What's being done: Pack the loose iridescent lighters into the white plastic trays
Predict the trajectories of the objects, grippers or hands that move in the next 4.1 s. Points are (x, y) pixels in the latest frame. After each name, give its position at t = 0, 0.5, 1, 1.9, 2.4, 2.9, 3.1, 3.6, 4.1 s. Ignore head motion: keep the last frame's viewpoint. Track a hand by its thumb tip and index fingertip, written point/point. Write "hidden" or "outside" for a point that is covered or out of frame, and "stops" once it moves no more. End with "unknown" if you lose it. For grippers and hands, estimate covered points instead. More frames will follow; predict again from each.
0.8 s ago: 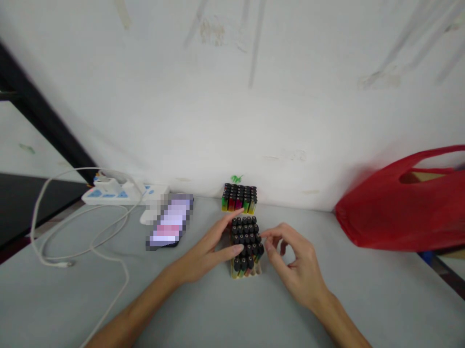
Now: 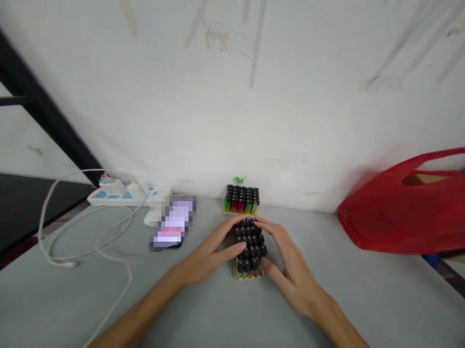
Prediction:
left hand: (244, 245)/(248, 217) (244, 245)/(248, 216) (240, 235)/(242, 214) (235, 228)/(241, 215) (228, 221)/(232, 212) (225, 218)/(227, 220) (229, 223)/(230, 223) (239, 235)/(243, 220) (233, 240)/(237, 220)
right hand: (261, 259)/(255, 226) (261, 257)/(257, 222) (262, 258)/(255, 225) (243, 281)/(246, 226) (251, 269)/(255, 224) (269, 246)/(258, 247) (270, 249)/(257, 246) (272, 237)/(264, 230) (273, 238)/(262, 220)

